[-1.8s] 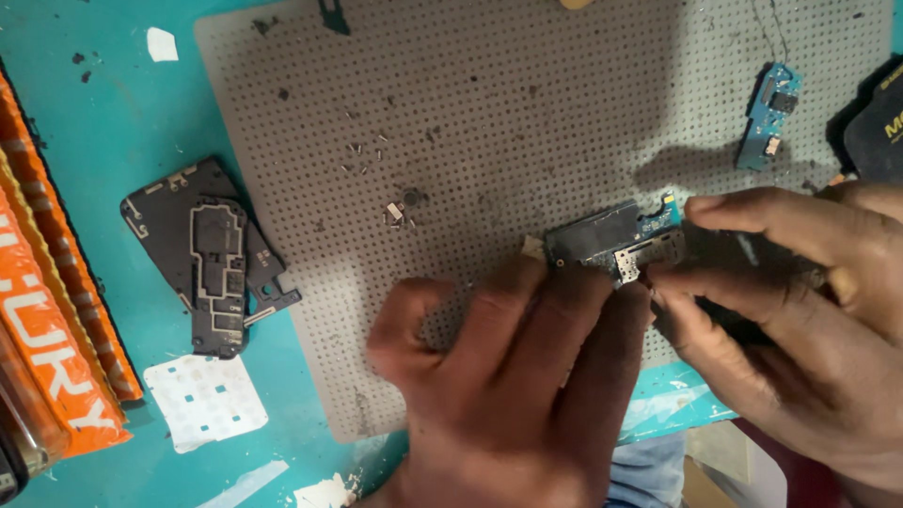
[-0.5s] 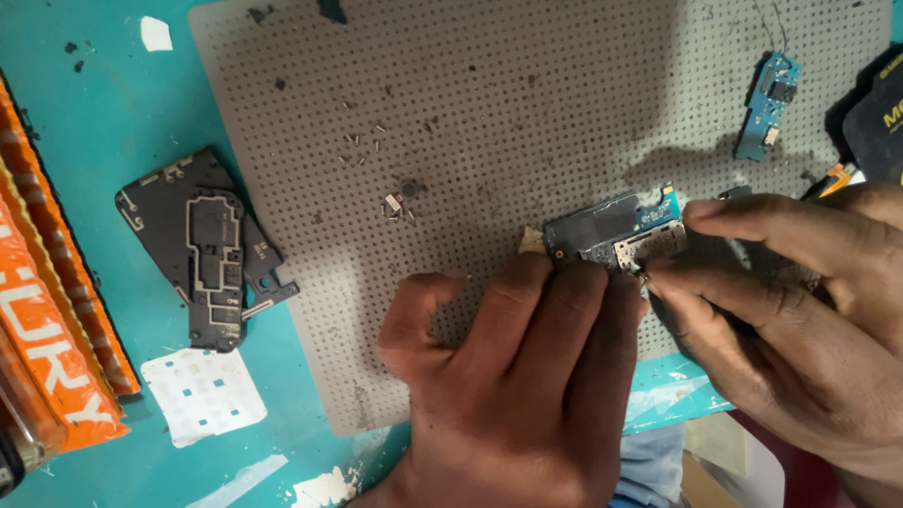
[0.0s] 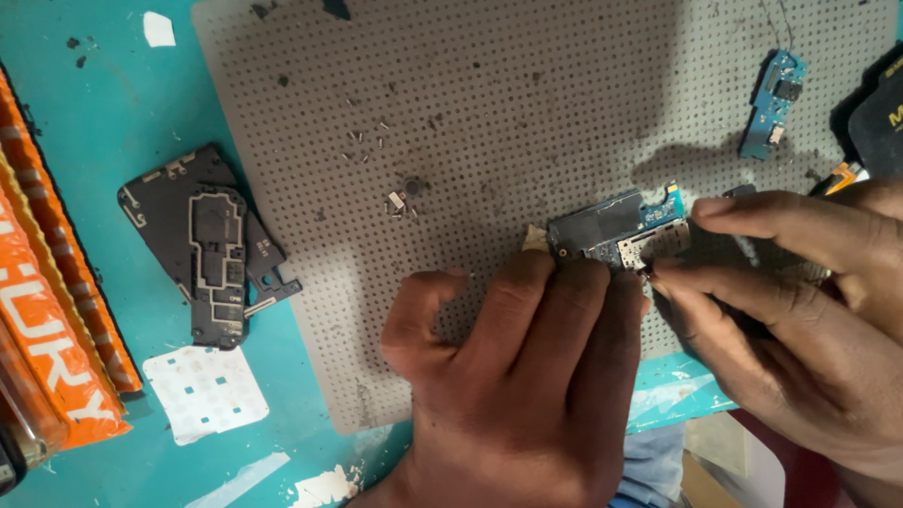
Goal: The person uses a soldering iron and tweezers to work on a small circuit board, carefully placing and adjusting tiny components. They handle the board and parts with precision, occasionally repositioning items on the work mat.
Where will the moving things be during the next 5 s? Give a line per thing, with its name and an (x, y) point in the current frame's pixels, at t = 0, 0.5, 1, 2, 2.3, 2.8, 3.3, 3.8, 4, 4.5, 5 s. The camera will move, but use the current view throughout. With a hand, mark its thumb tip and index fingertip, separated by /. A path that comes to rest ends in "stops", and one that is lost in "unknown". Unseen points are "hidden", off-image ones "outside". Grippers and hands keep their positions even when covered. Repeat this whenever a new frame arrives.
left hand: (610, 328)/(623, 276) (608, 328)/(622, 271) (611, 330)/(621, 278) (615, 316)/(623, 273) (620, 324)/(624, 282) (634, 306)/(620, 272) (617, 309)/(621, 266) (618, 312)/(627, 268) (614, 315)/(623, 267) (613, 308)/(619, 263) (621, 315)/(632, 263)
right hand: (678, 294)/(687, 253) (684, 290)/(685, 256) (692, 290)/(686, 257) (679, 291)/(670, 261) (677, 295)/(676, 266) (670, 296)/(678, 272) (665, 298)/(674, 270) (665, 289)/(671, 265) (664, 288)/(676, 257) (666, 291)/(675, 261) (656, 294)/(673, 259)

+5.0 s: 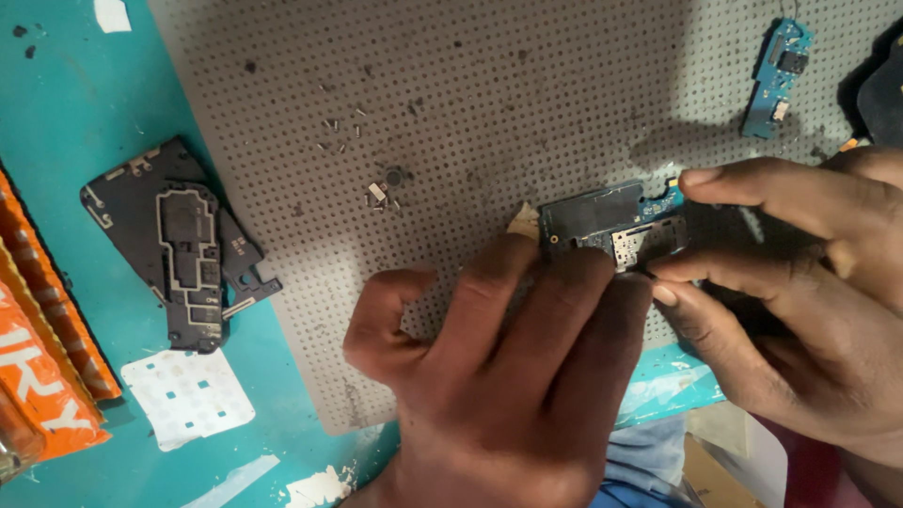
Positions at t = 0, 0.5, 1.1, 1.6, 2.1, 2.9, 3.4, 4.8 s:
phone motherboard with black shield and silver SIM slot: (612, 226) (612, 225) (611, 226) (612, 227) (612, 231) (616, 236) (618, 235) (630, 288)
left hand: (615, 319)/(626, 264) (627, 308)/(620, 271) (616, 324)/(623, 268) (619, 315)/(624, 270) (620, 315)/(627, 275) (621, 328)/(621, 267) (601, 327)/(592, 289) (648, 366)/(634, 358)
right hand: (655, 291)/(672, 255) (655, 292)/(673, 256) (650, 291)/(675, 253) (659, 292)/(687, 251) (669, 288)/(687, 247) (661, 298)/(692, 263) (662, 290)/(691, 259) (666, 342)/(670, 318)

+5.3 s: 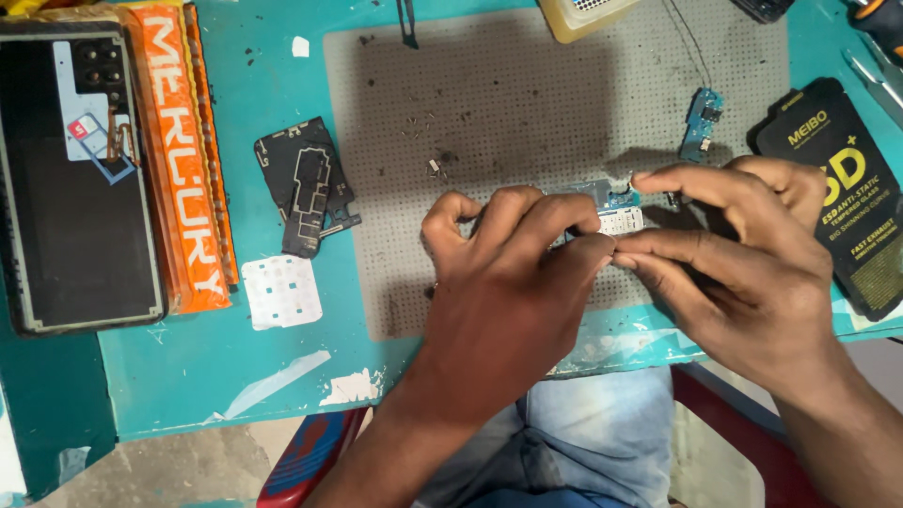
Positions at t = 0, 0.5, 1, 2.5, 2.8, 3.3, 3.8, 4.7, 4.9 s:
phone motherboard with black shield and silver SIM slot: (602, 213) (612, 208) (615, 207) (613, 215) (612, 211) (617, 210) (616, 206) (622, 200) (622, 199)
left hand: (599, 264)/(605, 247) (595, 259)/(603, 251) (595, 261)/(606, 250) (603, 265)/(614, 257) (608, 250)/(608, 239) (613, 249)/(616, 236) (621, 243)/(616, 235) (630, 243)/(622, 231) (626, 244)/(623, 233)
right hand: (621, 267)/(627, 239) (617, 271)/(629, 237) (620, 272)/(640, 242) (628, 264)/(640, 253) (629, 263)/(641, 241) (664, 274)/(647, 252) (646, 256)/(655, 223) (635, 266)/(655, 226) (637, 261)/(655, 228)

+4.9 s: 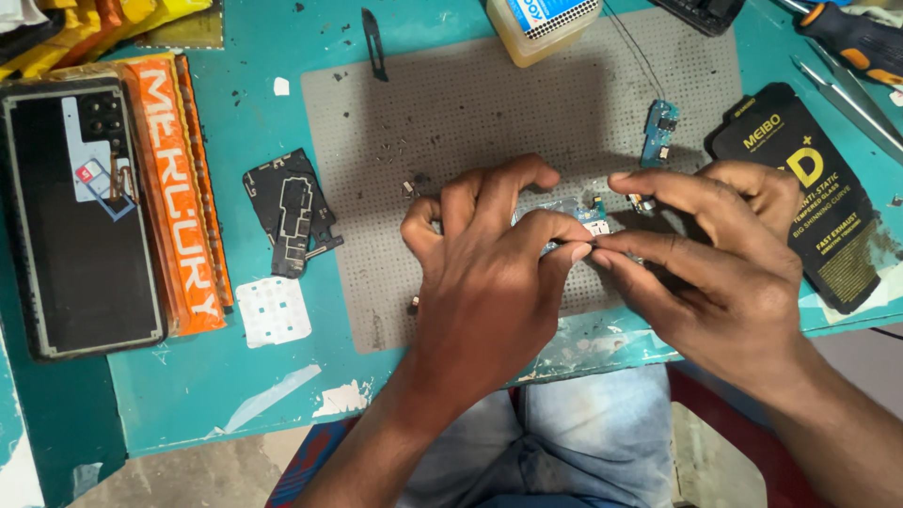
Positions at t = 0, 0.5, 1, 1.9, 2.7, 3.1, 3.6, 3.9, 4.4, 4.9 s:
phone motherboard with black shield and silver SIM slot: (576, 210) (575, 208) (576, 203) (571, 228) (566, 232) (571, 224) (590, 248) (587, 250) (581, 253) (576, 256)
left hand: (581, 250)/(578, 240) (583, 245)/(580, 235) (585, 259)/(581, 245) (587, 292)/(562, 286) (582, 317)/(552, 297) (574, 292)/(559, 284) (575, 264)/(556, 268) (570, 261)/(549, 262) stops
right hand: (598, 266)/(608, 234) (603, 261)/(610, 232) (621, 267)/(624, 242) (602, 239)/(589, 204) (592, 252)/(593, 225) (603, 204)/(593, 175) (598, 194)/(587, 160) (578, 189)/(570, 158) (586, 194)/(580, 145) (585, 208)/(585, 143)

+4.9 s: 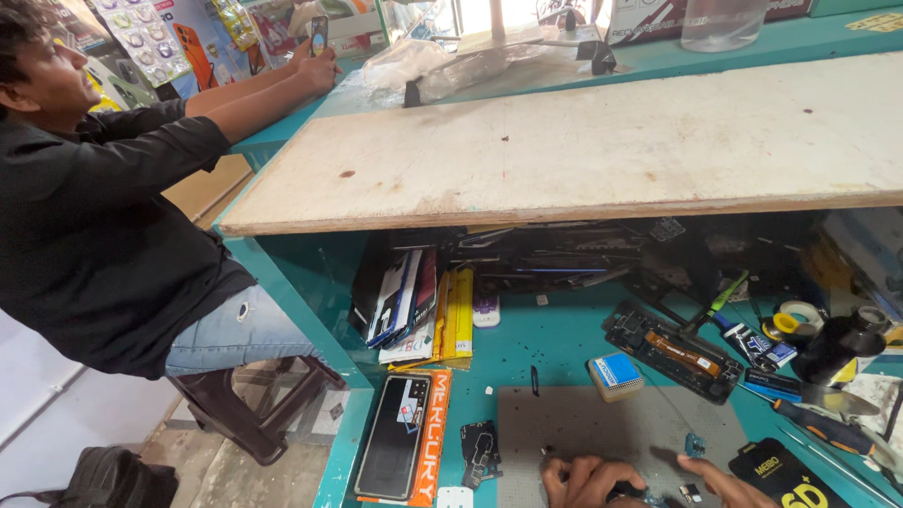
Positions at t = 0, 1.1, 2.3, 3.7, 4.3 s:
phone motherboard with black shield and silver SIM slot: (655, 501) outside (641, 470) stops
left hand: (646, 501)/outside outside/(640, 501) (642, 495)/(646, 481) (647, 502)/(645, 493) (645, 502)/(644, 498)
right hand: (675, 495)/(666, 442) outside outside/(661, 491) (680, 499)/(664, 474) (687, 502)/(664, 474)

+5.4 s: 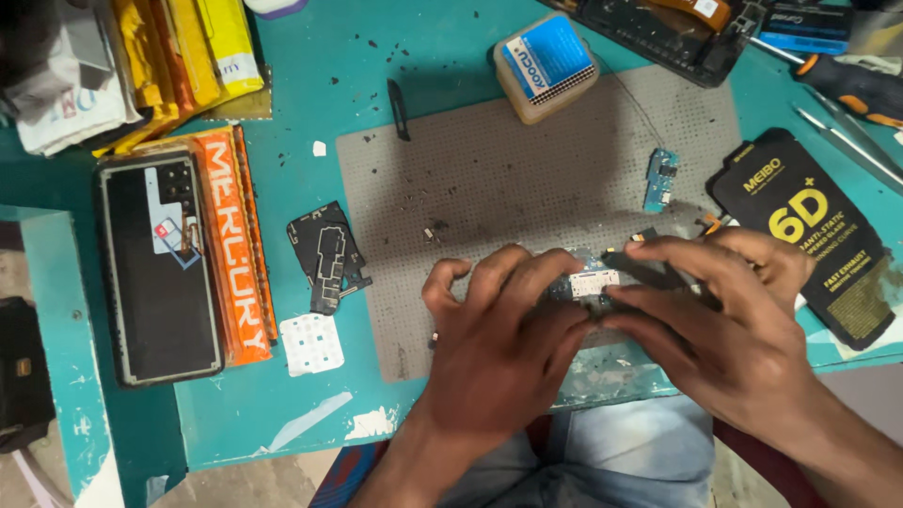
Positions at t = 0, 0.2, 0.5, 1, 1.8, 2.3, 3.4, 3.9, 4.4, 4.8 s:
left hand: (589, 326)/(579, 316) (583, 336)/(573, 314) (573, 330)/(569, 308) (568, 322)/(560, 309) (570, 318)/(564, 302) (572, 320)/(566, 304) (543, 283)/(543, 255) (570, 298)/(549, 258) (583, 306)/(553, 255) (586, 317)/(559, 263)
right hand: (618, 331)/(622, 289) (617, 334)/(618, 294) (611, 338)/(611, 296) (604, 342)/(608, 297) (605, 334)/(602, 303) (609, 340)/(609, 304) (617, 336)/(619, 301) (620, 336)/(607, 308) (614, 331)/(617, 295) (602, 336)/(613, 304)

